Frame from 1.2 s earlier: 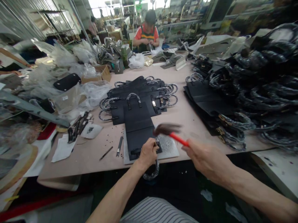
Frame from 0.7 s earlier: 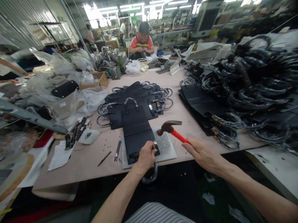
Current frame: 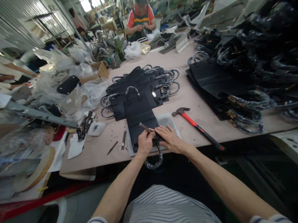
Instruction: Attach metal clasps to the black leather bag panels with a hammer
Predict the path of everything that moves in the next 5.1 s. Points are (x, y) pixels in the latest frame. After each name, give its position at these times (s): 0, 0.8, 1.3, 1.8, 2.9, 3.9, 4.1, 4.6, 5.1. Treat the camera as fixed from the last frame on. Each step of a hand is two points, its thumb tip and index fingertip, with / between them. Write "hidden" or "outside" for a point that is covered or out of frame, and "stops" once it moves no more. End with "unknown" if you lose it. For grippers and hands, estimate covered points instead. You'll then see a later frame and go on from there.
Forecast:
silver punch with wide pronged tip: (146, 128) (107, 131) (108, 135) stops
flat dark steel punch: (124, 140) (124, 140) (124, 140) (124, 140) (124, 140) (124, 140) (124, 140) (118, 139) (131, 138)
left hand: (152, 132)/(153, 131) (111, 136)/(110, 137) (143, 146)/(143, 147) (137, 149)/(142, 150) (135, 152)/(141, 149) (121, 142)/(121, 142) (125, 143)/(123, 143) (122, 141)/(119, 141) (136, 140)/(133, 137)
right hand: (160, 142)/(153, 131) (155, 140)/(155, 138) (152, 142)/(153, 140) (153, 143)/(151, 143) (160, 142)/(157, 146) (155, 139)/(152, 136) stops

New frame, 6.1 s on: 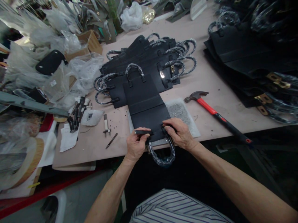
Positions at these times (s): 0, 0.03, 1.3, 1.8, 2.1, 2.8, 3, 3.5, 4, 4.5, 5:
claw hammer with red and black handle: (215, 113) (215, 113) (215, 113) (213, 116) (214, 124) (230, 139) (208, 137) (208, 119) stops
flat dark steel punch: (143, 132) (143, 132) (149, 130) (150, 131) (150, 130) (150, 130) (151, 131) (150, 132) (149, 131) (152, 136) (147, 131)
left hand: (148, 134)/(147, 131) (148, 134)/(147, 131) (151, 133)/(152, 130) (152, 134)/(154, 132) (152, 134)/(154, 131) (152, 134)/(153, 133) (152, 134)/(154, 132) (152, 134)/(153, 131) (152, 134)/(154, 132) (152, 134)/(155, 132) (152, 132)/(153, 129)
right hand: (166, 127)/(162, 125) (166, 127)/(162, 125) (189, 117)/(185, 114) (213, 122)/(218, 124) (207, 125)/(212, 128) (212, 147)/(220, 149) (199, 147)/(214, 149) (204, 121)/(205, 123) (162, 135)/(159, 135) (164, 135)/(160, 137) (165, 134)/(162, 135)

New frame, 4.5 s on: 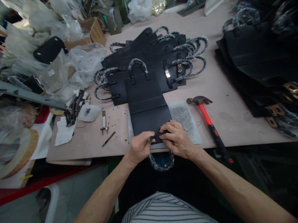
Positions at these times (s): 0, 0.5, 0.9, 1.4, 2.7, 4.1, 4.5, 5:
claw hammer with red and black handle: (210, 125) (210, 125) (210, 125) (210, 125) (210, 125) (232, 133) (227, 133) (217, 122)
flat dark steel punch: (151, 139) (146, 133) (148, 134) (148, 135) (155, 133) (156, 131) (155, 131) (154, 133)
left hand: (151, 137)/(154, 135) (151, 134)/(153, 132) (153, 135)/(155, 132) (154, 136)/(155, 133) (157, 136)/(160, 133) stops
right hand: (164, 139)/(159, 140) (165, 138)/(162, 139) (165, 138)/(163, 138) (165, 139)/(164, 139) (165, 139)/(163, 138) (224, 151)/(232, 157) (219, 143)/(232, 152) (205, 124)/(205, 119)

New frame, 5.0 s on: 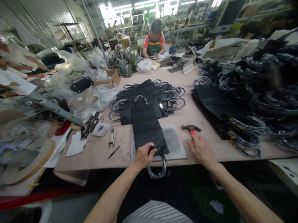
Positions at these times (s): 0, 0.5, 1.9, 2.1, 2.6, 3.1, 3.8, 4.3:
flat dark steel punch: (152, 147) (137, 137) (117, 133) stops
thin dark hole punch: (114, 152) (114, 152) (117, 150) (122, 148) (146, 143) (148, 144) (150, 146) (151, 146)
left hand: (155, 149)/(155, 147) (141, 135)/(141, 137) (117, 153)/(115, 154) (125, 146)/(123, 147) (149, 142)/(148, 143) (150, 143)/(150, 144) (152, 145)/(154, 147) (152, 147)/(154, 147)
right hand: (187, 142)/(188, 139) (160, 154)/(159, 143) (159, 153)/(158, 143) (160, 153)/(158, 143) (160, 153)/(159, 143) (160, 153)/(159, 143) (190, 144)/(193, 140) (186, 138)/(188, 144)

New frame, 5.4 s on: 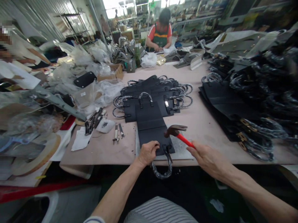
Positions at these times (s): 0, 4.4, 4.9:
claw hammer with red and black handle: (192, 146) (203, 150) (203, 150)
black leather bag panel with handles: (151, 126) (227, 99) (217, 99)
thin dark hole punch: (157, 145) (132, 145) (132, 146)
left hand: (158, 147)/(160, 147) (132, 144)/(132, 143) (132, 146)/(133, 146)
right hand: (187, 148)/(192, 154) (246, 127)/(255, 126) (177, 131)/(177, 126)

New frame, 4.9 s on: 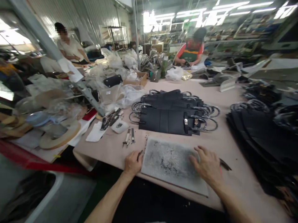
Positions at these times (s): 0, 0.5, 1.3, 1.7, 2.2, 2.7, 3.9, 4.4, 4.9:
flat dark steel punch: (133, 135) (133, 135) (135, 134) (136, 134) (144, 153) (142, 166) (137, 178) (137, 176) (137, 176)
thin dark hole punch: (140, 154) (136, 149) stops
left hand: (140, 155)/(140, 155) (136, 152)/(137, 150) (135, 138)/(134, 135) (139, 138)/(137, 138) (144, 155)/(146, 152) (145, 170)/(142, 163) (143, 179)/(139, 178) (143, 175)/(138, 175) (142, 175)/(139, 175)
right hand: (193, 155)/(194, 148) (172, 154)/(173, 148) (172, 153)/(174, 147) (173, 153)/(175, 148) (173, 154)/(175, 148) (153, 183)/(153, 176) (150, 182)/(149, 184) (150, 181)/(148, 182) (152, 179)/(150, 184)

